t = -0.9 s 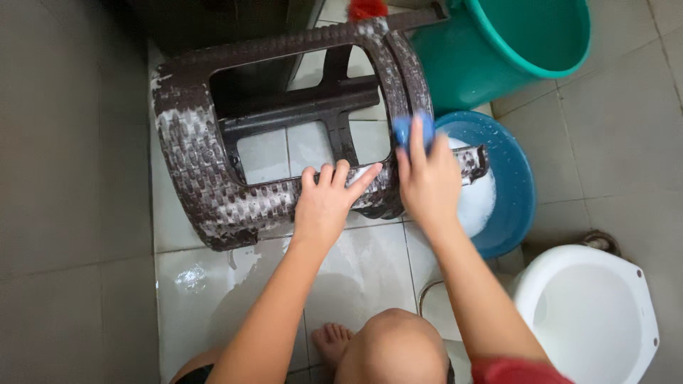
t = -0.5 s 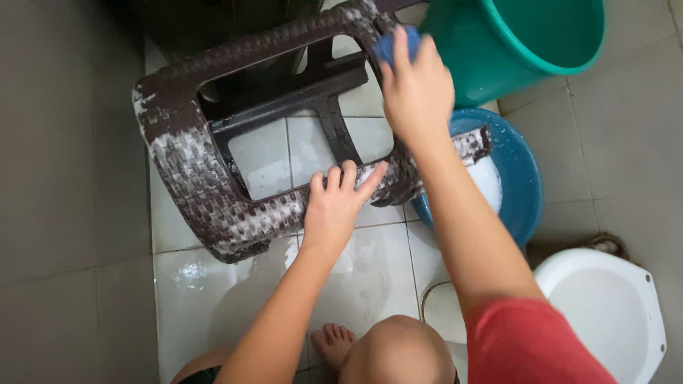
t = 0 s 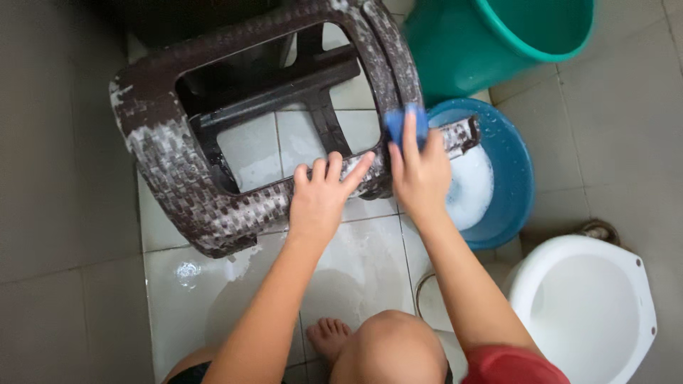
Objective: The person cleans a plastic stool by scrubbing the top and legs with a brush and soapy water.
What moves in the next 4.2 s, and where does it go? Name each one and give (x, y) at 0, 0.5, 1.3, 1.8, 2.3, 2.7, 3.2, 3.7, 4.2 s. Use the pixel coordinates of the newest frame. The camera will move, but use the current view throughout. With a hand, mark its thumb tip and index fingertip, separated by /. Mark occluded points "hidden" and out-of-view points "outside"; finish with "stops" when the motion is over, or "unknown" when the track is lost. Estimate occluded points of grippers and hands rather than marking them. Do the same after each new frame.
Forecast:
dark brown plastic stool: (277, 107) (273, 111) (281, 110) (282, 102) (282, 104) (284, 107) (293, 102) (285, 100) (280, 99)
blue scrub brush: (406, 126) (445, 138) (355, 158) (288, 184) (303, 186) (413, 156) (380, 168) (415, 138) outside
left hand: (332, 188)/(371, 152) (327, 192)/(366, 153) (289, 194)/(296, 160) (280, 217)/(232, 134) (248, 227)/(251, 148) (236, 218)/(254, 184) (236, 224)/(255, 186) (370, 189)/(352, 152) (372, 189)/(357, 156)
right hand: (395, 139)/(412, 106) (421, 157)/(439, 130) (352, 178)/(363, 147) (293, 205)/(291, 173) (307, 202)/(312, 178) (384, 175)/(407, 155) (375, 184)/(391, 159) (395, 153)/(413, 122) (337, 27)/outside

